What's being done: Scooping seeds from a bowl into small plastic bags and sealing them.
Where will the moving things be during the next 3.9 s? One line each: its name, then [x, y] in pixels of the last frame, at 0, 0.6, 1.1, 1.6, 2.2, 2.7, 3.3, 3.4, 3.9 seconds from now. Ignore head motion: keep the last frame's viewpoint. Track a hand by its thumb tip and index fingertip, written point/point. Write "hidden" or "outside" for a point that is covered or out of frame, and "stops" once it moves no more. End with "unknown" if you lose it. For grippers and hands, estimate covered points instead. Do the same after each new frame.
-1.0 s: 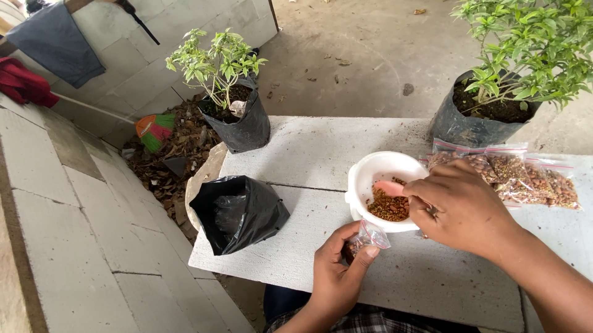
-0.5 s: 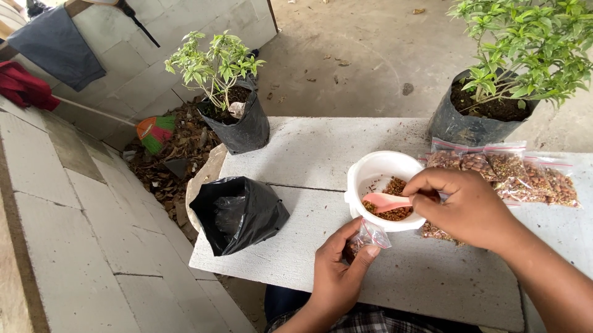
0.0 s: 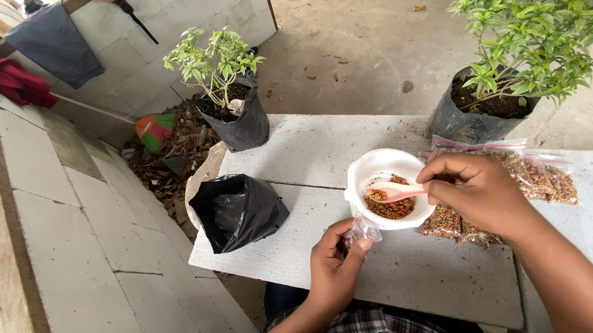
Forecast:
pink plastic spoon: [398, 191] [391, 220] [401, 188] [391, 193] stops
small clear zip bag of seeds: [359, 236] [359, 235] [357, 233] [360, 238] [366, 250] [378, 260] [371, 260] [371, 261] [372, 256]
left hand: [367, 242]/[363, 224] [367, 242]/[361, 221] [362, 244]/[354, 220] [375, 252]/[356, 223] [385, 263]/[377, 238] [366, 248]/[373, 245] [366, 249]/[369, 249] [366, 250]/[369, 250] [372, 250]/[375, 252]
right hand: [429, 187]/[418, 183] [420, 224]/[408, 218] [429, 199]/[421, 194] [391, 226]/[397, 212] [381, 255]/[374, 248] [389, 245]/[385, 245] [382, 253]/[388, 256] stops

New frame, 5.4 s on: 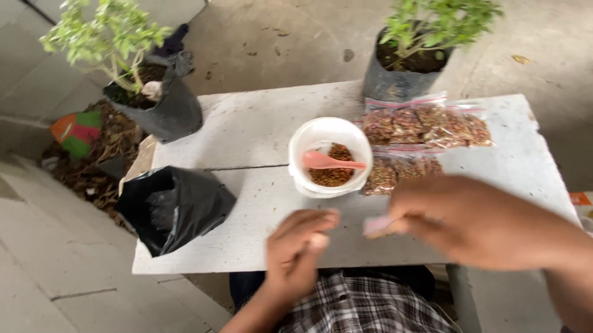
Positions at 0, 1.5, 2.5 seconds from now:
small clear zip bag of seeds: [383, 227] [435, 154] hidden
left hand: [322, 236]/[334, 224] [295, 224]/[297, 220] [141, 203]/[151, 221]
right hand: [395, 226]/[384, 232] [434, 174]/[423, 154] [410, 225]/[397, 223]

